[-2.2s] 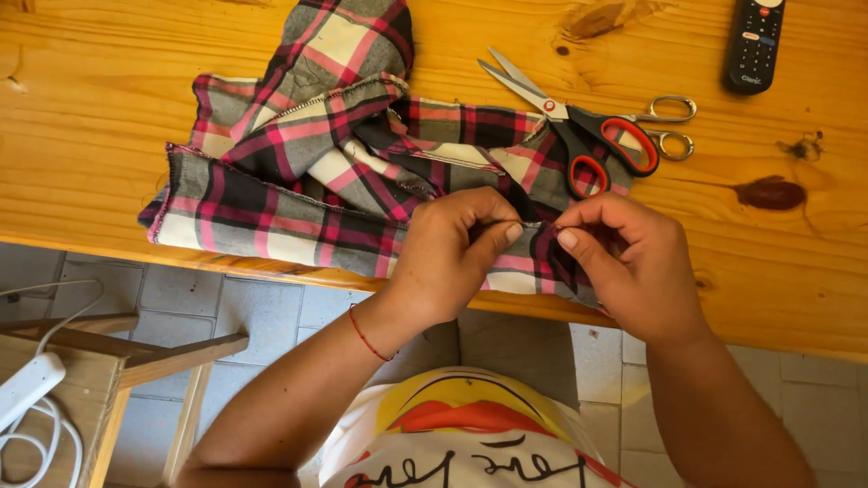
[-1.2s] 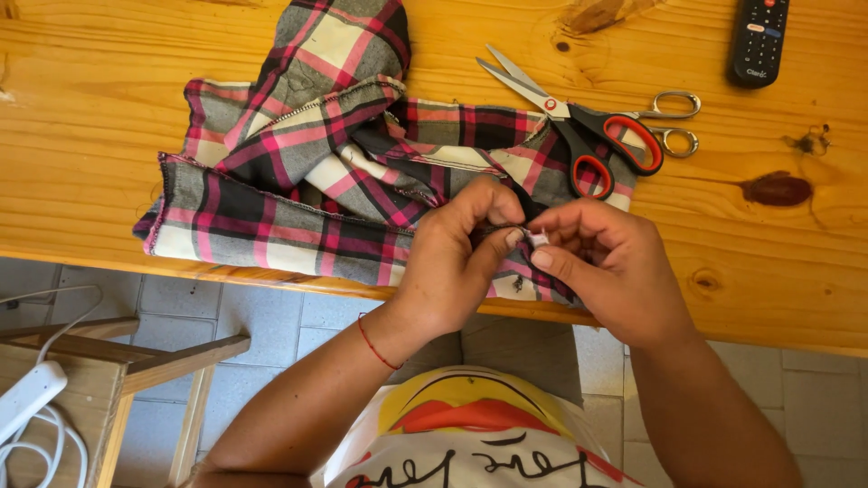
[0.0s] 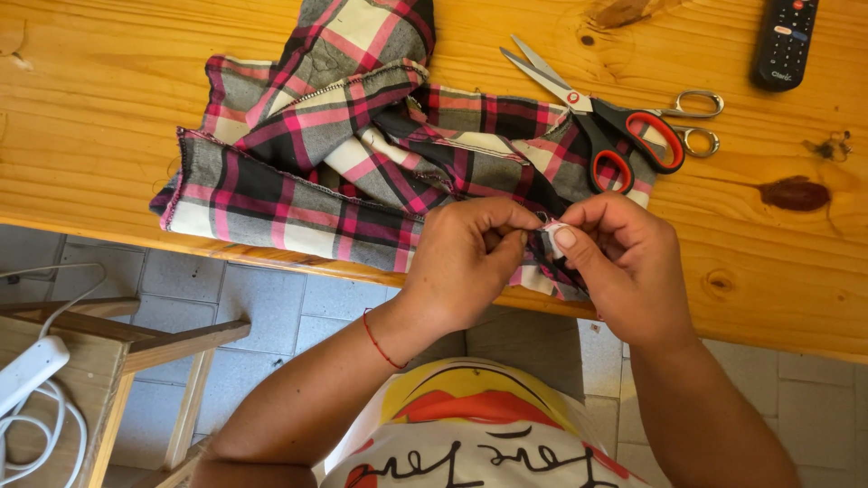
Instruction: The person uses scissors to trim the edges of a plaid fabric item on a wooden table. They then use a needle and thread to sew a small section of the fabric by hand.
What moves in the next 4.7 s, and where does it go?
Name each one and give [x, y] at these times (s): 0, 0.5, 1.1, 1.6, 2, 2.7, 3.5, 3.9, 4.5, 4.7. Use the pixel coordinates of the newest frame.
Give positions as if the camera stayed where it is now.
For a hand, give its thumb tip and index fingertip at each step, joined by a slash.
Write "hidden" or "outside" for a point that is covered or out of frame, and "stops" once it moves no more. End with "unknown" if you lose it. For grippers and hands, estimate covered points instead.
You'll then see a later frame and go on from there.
pink, black and white plaid garment: [396, 163] [395, 165] [394, 164] [394, 161] [390, 162] [384, 166] [381, 164] [379, 164] [382, 141] [381, 136]
silver metal scissors: [679, 121] [679, 121] [679, 121] [679, 121] [679, 121] [679, 121] [679, 121] [679, 121] [643, 112] [632, 114]
left hand: [516, 231]/[540, 236] [556, 240]/[538, 252] [525, 231]/[538, 234] [545, 244]/[541, 244] [504, 222]/[516, 213] [505, 241]/[475, 218] [479, 227]/[494, 230] [481, 232]/[488, 234] [460, 191]/[468, 192] [455, 186]/[463, 187]
right hand: [559, 231]/[563, 234] [544, 240]/[554, 238] [545, 235]/[567, 234] [552, 239]/[547, 247] [497, 273]/[488, 268] [509, 235]/[503, 223] [503, 219]/[520, 222] [502, 228]/[497, 222] [674, 109]/[644, 104] [645, 129]/[627, 113]

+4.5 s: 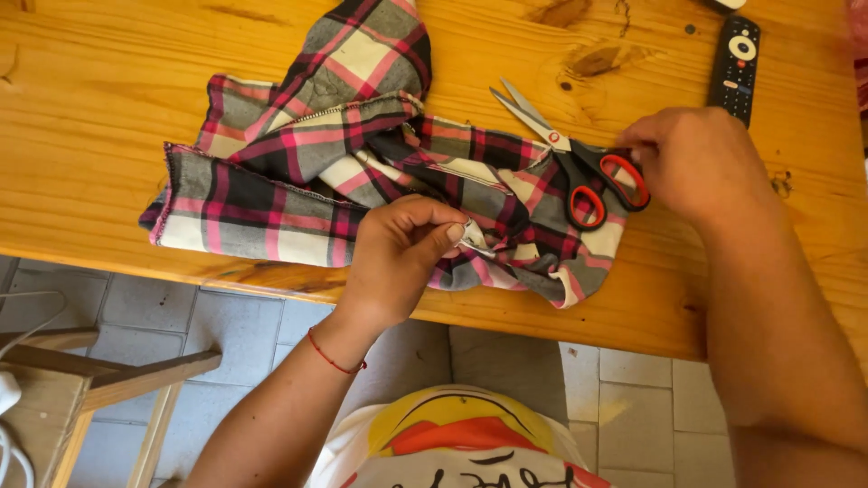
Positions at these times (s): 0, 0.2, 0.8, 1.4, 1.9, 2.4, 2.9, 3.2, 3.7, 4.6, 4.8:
silver metal scissors: [621, 152] [611, 153] [674, 91] [593, 219] [623, 234] [614, 233] [506, 230] [500, 225] [617, 211] [519, 239] [539, 213]
right hand: [647, 149]/[620, 144] [623, 166]/[607, 152] [670, 115]/[653, 96] [509, 223]/[507, 232] [486, 227]/[509, 237] [482, 228]/[507, 239] [464, 240]/[484, 224] [476, 230]/[488, 228] [517, 199]/[519, 195] [484, 240]/[498, 249] [489, 254]/[508, 219]

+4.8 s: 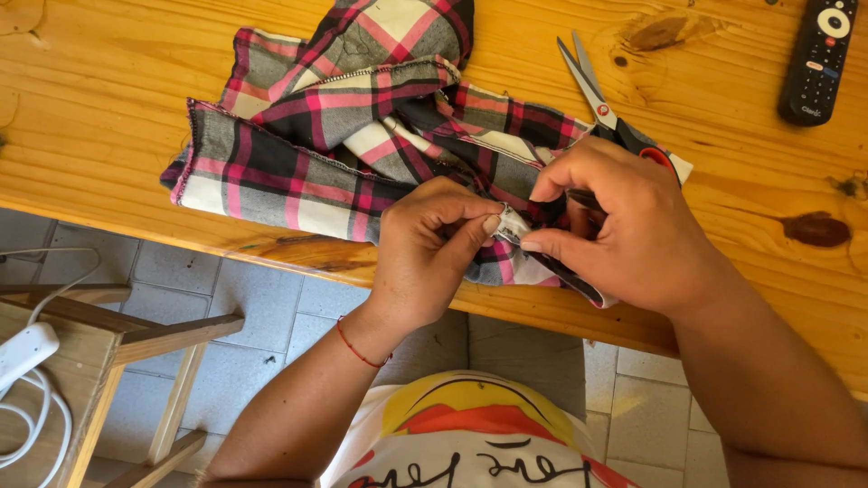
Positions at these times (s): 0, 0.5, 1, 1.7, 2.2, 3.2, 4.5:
silver metal scissors: [583, 198] [549, 207] [543, 201] [712, 197] [690, 217] [680, 219] [560, 198]
left hand: [496, 216]/[502, 214] [497, 217]/[503, 215] [501, 217]/[508, 214] [500, 235]/[510, 237] [490, 218]/[497, 217] [494, 221]/[500, 224] [505, 215]/[508, 233]
right hand: [521, 240]/[547, 203] [507, 214]/[526, 215] [520, 204]/[539, 200] [564, 155]/[592, 154] [551, 209]/[508, 187] [526, 214]/[526, 223] [522, 213]/[521, 200]

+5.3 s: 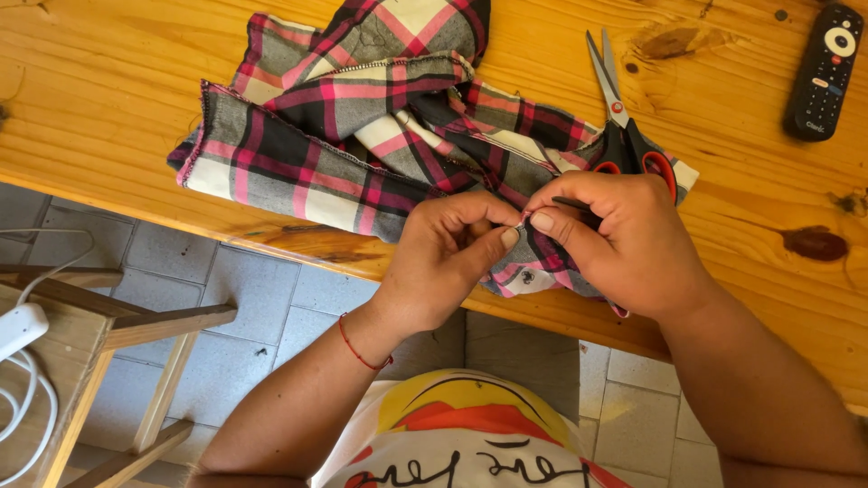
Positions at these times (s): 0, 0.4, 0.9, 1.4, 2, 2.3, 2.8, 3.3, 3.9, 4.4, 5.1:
silver metal scissors: [574, 203] [570, 206] [698, 233] [696, 239] [701, 237] [697, 237] [693, 237] [587, 253] [573, 256] [589, 233] [595, 213]
right hand: [536, 215]/[531, 213] [531, 218]/[549, 204] [534, 228]/[530, 220] [532, 225]/[538, 226] [538, 223]/[545, 231] [532, 227]/[540, 230] [532, 226]/[540, 231] [536, 219]/[524, 218] [568, 227]/[551, 241] [520, 254]/[543, 218] [536, 235]/[555, 206]

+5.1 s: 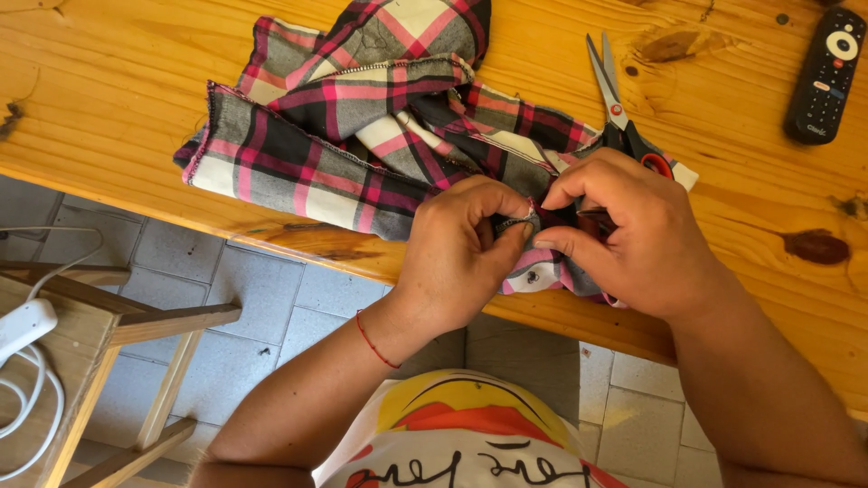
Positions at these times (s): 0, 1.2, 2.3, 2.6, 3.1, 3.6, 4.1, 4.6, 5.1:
silver metal scissors: [593, 213] [665, 196] [662, 206] [647, 213] [655, 206] [651, 202] [662, 212] [665, 203] [690, 205]
left hand: [523, 224]/[524, 219] [539, 221]/[531, 238] [545, 213]/[521, 215] [567, 215]/[543, 207] [455, 182]/[459, 188] [236, 159]/[234, 149] [582, 227]/[558, 221] [480, 187]/[471, 196] [372, 189]/[363, 196]
right hand: [535, 235]/[553, 206] [605, 199]/[619, 205] [608, 199]/[626, 209] [592, 205]/[608, 216] [602, 194]/[619, 207] [604, 198]/[615, 204] [607, 205]/[619, 217] [612, 195]/[628, 204] [549, 228]/[593, 247]

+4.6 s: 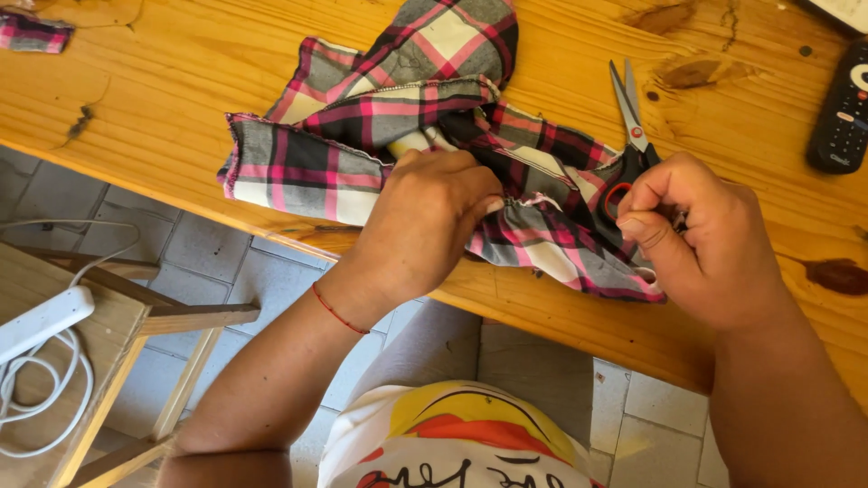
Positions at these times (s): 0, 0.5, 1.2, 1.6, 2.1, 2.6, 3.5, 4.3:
pink, black and white plaid garment: [445, 144] [436, 161] [433, 162] [444, 160] [440, 149] [440, 156] [425, 159] [415, 139]
silver metal scissors: [678, 221] [703, 224] [698, 206] [721, 197] [755, 190] [760, 188] [751, 193] [760, 192]
left hand: [499, 198]/[490, 206] [397, 195]/[389, 202] [240, 121]/[254, 107] [532, 238]/[526, 243] [470, 206]/[483, 193] [462, 233]/[450, 227] [302, 187]/[293, 202] [527, 236]/[512, 187]
right hand: [627, 211]/[643, 220] [565, 241]/[607, 262] [588, 227]/[623, 261] [599, 227]/[641, 262] [619, 204]/[664, 252] [624, 200]/[671, 247] [615, 207]/[656, 250] [619, 199]/[654, 251]

